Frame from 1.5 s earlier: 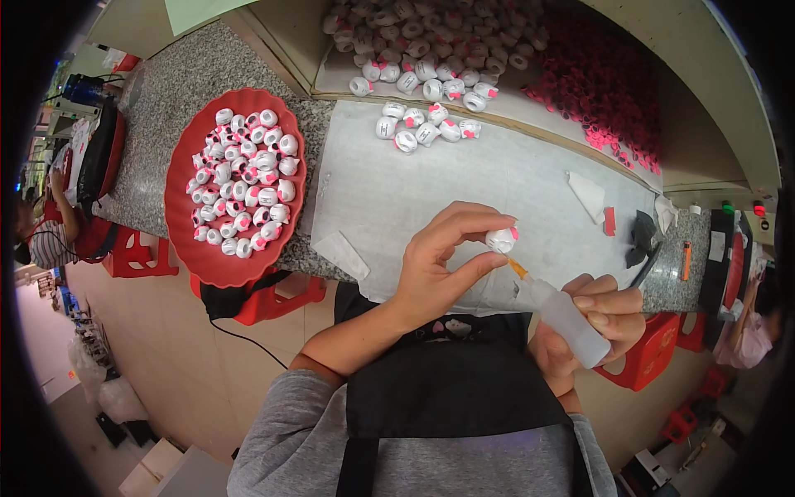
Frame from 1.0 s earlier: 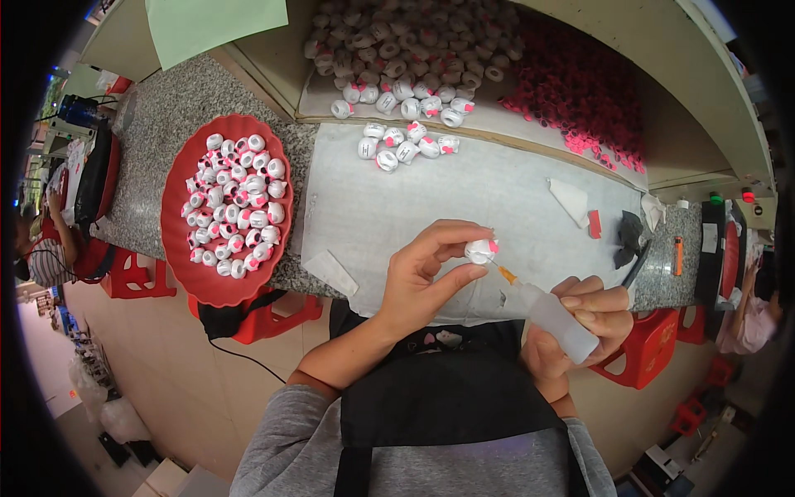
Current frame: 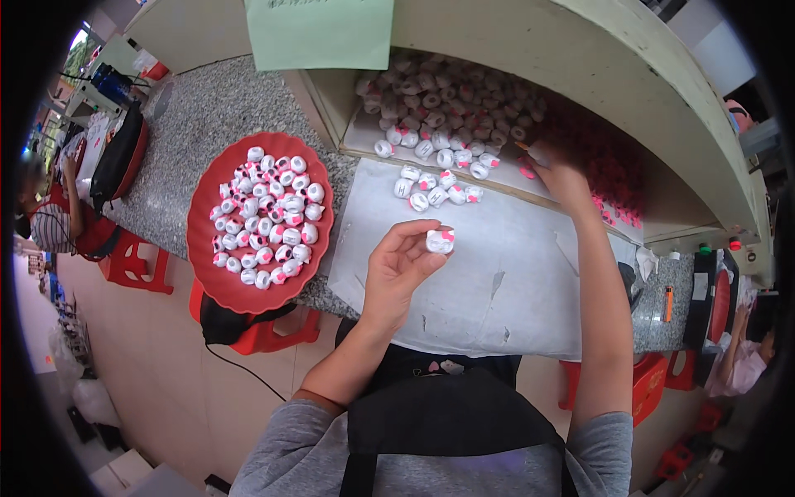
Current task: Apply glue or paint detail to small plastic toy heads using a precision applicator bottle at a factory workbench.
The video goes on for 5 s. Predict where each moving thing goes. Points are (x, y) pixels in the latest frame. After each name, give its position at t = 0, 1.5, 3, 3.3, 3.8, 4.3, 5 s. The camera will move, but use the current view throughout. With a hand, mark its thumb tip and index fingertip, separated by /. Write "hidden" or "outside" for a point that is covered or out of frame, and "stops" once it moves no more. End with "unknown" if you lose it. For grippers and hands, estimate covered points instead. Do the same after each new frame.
translucent glue bottle with orange needle tip: (537, 154) (560, 310) (541, 304) stops
white toy head with pink bow: (440, 241) (499, 285) (506, 300) (505, 298) (506, 293) stops
left hand: (442, 259)/(434, 225) (495, 303)/(497, 271) (496, 309)/(502, 290) (496, 310)/(503, 289) (496, 306)/(506, 279) (494, 303)/(505, 277) (500, 306)/(509, 279)
right hand: (532, 163)/(534, 146) (522, 310)/(532, 301) (504, 313)/(511, 286) (503, 311)/(511, 286) (507, 306)/(510, 278) (506, 304)/(511, 279) (511, 306)/(516, 281)

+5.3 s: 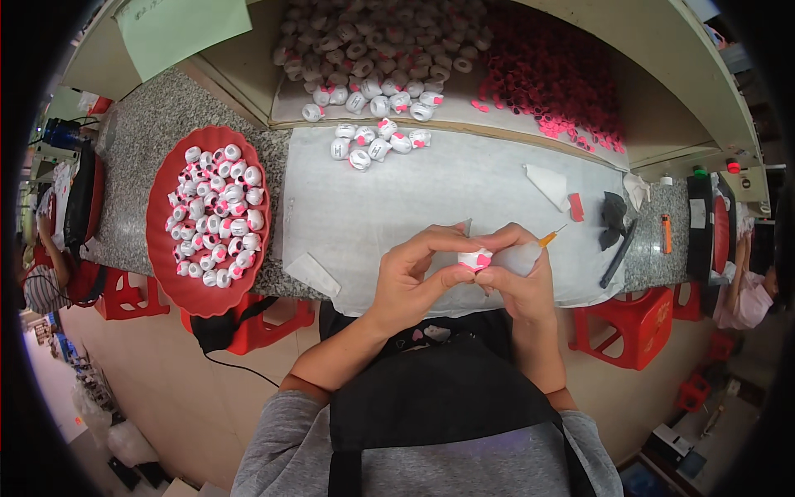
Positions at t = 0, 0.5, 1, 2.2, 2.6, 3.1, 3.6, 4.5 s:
translucent glue bottle with orange needle tip: (518, 258) (537, 266) (479, 277) (553, 251) (602, 265) (566, 321) (553, 327) (555, 327)
white toy head with pink bow: (475, 260) (495, 266) (436, 283) hidden hidden hidden hidden hidden
white toy head with pink bow: (422, 112) (422, 112) (422, 112) (448, 136) (471, 223) (470, 242) (471, 244) (474, 247)
left hand: (471, 275)/(476, 246) (482, 285)/(488, 260) (422, 302)/(426, 284) (450, 147)/(456, 132) (470, 243)/(460, 194) (467, 267)/(459, 220) unknown
right hand: (478, 276)/(482, 244) (502, 278)/(510, 248) (446, 292)/(450, 258) (553, 269)/(553, 223) (601, 281)/(609, 246) (546, 356)/(586, 310) (514, 356)/(573, 323) (512, 353)/(576, 323)

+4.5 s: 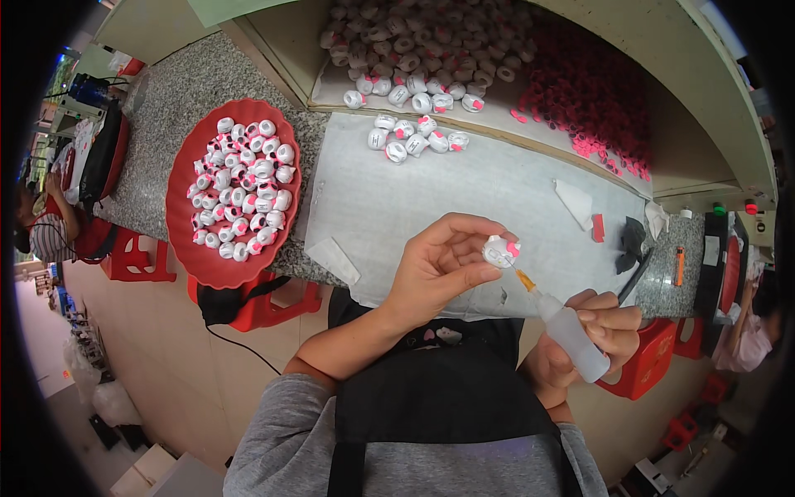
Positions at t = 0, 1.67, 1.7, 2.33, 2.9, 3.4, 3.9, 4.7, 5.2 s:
translucent glue bottle with orange needle tip: (571, 337) (576, 335) (577, 337) (597, 307) (535, 122) (533, 217) (567, 272) (544, 277) (546, 277)
white toy head with pink bow: (501, 251) (499, 252) (499, 252) (484, 233) (412, 192) (482, 227) (498, 239) (502, 257) (507, 269)
small pink and black plastic piece: (518, 117) (518, 117) (518, 117) (518, 117) hidden hidden (514, 265) (503, 267) (505, 280)
left hand: (495, 276)/(494, 231) (492, 273)/(495, 234) (491, 274)/(494, 234) (479, 254)/(478, 213) (419, 211)/(411, 172) (480, 249)/(483, 209) (491, 259)/(493, 226) (491, 274)/(499, 243) (491, 285)/(499, 260)
right hand: (528, 358)/(592, 334) (551, 347)/(591, 323) (555, 351)/(594, 325) (574, 307)/(613, 289) (527, 122)/(539, 112) (499, 222)/(502, 216) (527, 265)/(537, 261) (506, 277)/(522, 252) (499, 283)/(508, 252)

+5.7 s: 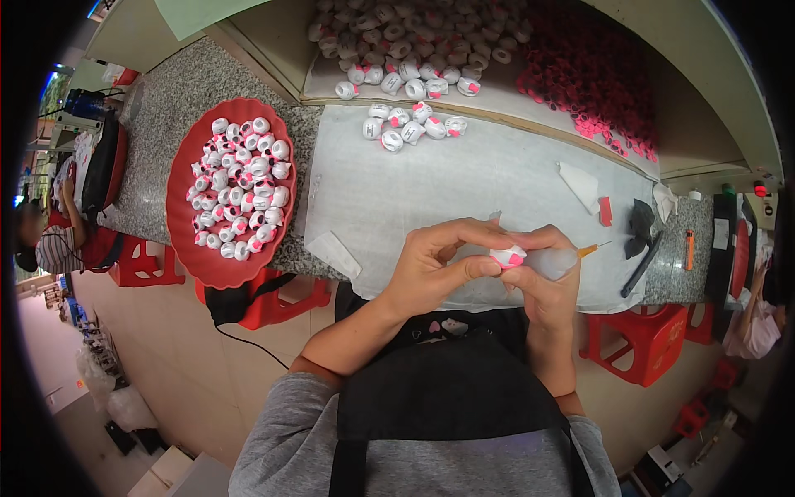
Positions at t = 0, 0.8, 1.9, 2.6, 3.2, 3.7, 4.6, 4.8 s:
translucent glue bottle with orange needle tip: (551, 262) (550, 254) (553, 256) (548, 258) (547, 258) (547, 257) (554, 262) (567, 250)
white toy head with pink bow: (507, 256) (508, 241) (511, 242) (508, 246) (505, 248) (438, 244) hidden hidden
white toy head with pink bow: (468, 87) (468, 87) (468, 87) (468, 87) (468, 87) (468, 87) (484, 94) (487, 96)
small pink and black plastic piece: (509, 266) (507, 250) (521, 255) (520, 260) hidden hidden hidden hidden
left hand: (494, 269)/(502, 246) (495, 255)/(506, 224) (498, 255)/(506, 228) (498, 259)/(506, 231) (493, 258)/(500, 236) (437, 259)/(435, 233) (470, 89)/(480, 81) (484, 108)/(498, 93)
right hand: (505, 273)/(515, 242) (509, 257)/(513, 223) (517, 260)/(515, 227) (510, 266)/(510, 229) (509, 263)/(508, 231) (521, 252)/(517, 213) (563, 270)/(556, 239) (577, 261)/(569, 226)

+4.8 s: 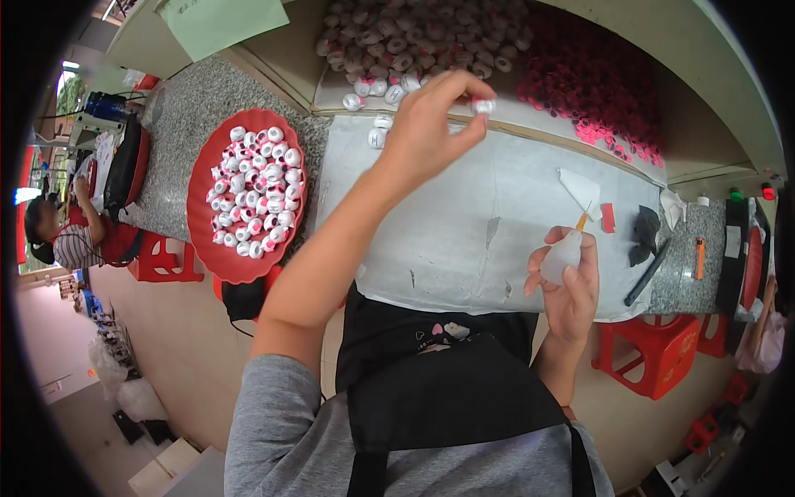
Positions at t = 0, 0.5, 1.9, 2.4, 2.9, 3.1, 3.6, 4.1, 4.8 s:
translucent glue bottle with orange needle tip: (562, 256) (611, 271) (565, 336) (563, 338) (564, 340) (565, 341) (566, 340) (564, 341) (562, 333)
white toy head with pink bow: (483, 106) (493, 238) (495, 252) stops
left hand: (479, 118)/(492, 102) (489, 253)/(497, 229) (495, 277)/(496, 231) unknown
right hand: (570, 267)/(564, 233) (612, 284)/(619, 257) (535, 357)/(588, 328) (520, 355)/(586, 333) (529, 357)/(586, 332) (523, 355)/(586, 337) (533, 357)/(587, 336) (528, 360)/(585, 334) (527, 345)/(582, 327)

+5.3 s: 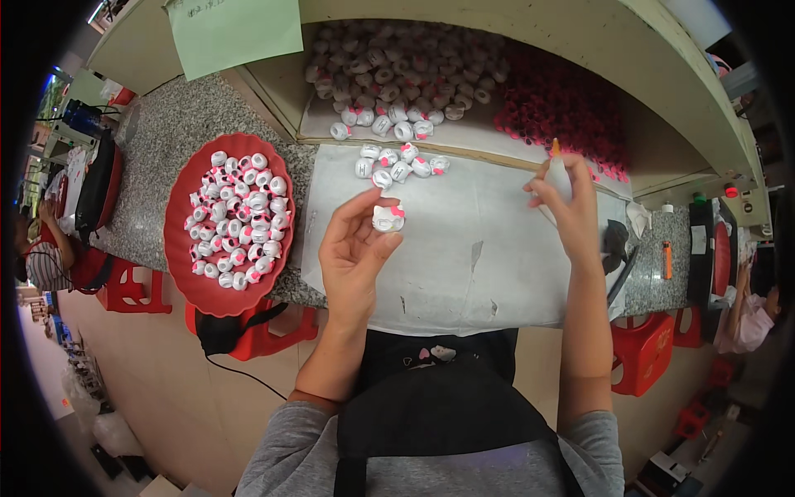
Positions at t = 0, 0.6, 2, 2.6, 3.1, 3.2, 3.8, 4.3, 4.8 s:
translucent glue bottle with orange needle tip: (556, 186) (509, 126) (547, 286) (538, 291) (536, 296) (536, 297) (535, 287) (529, 285) (552, 256)
white toy head with pink bow: (389, 219) (399, 226) (494, 273) (491, 275) (502, 293) (502, 294) (499, 278) (495, 276) (467, 267)
small pink and black plastic piece: hidden hidden (497, 284) (494, 283) (504, 301) (504, 303) (497, 286) (494, 285) (468, 276)
left hand: (399, 237)/(378, 196) (409, 245)/(392, 207) (486, 285)/(498, 261) (486, 289)/(491, 263) (492, 306)/(504, 279) (492, 306)/(504, 280) (487, 292)/(498, 262) (485, 291)/(494, 264) (468, 286)/(468, 253)
right hand: (539, 186)/(546, 163) (506, 131)/(508, 112) (509, 289)/(519, 281) (503, 295)/(521, 260) (499, 307)/(504, 275) (500, 307)/(506, 278) (500, 292)/(502, 262) (497, 289)/(498, 264) (521, 257)/(522, 234)

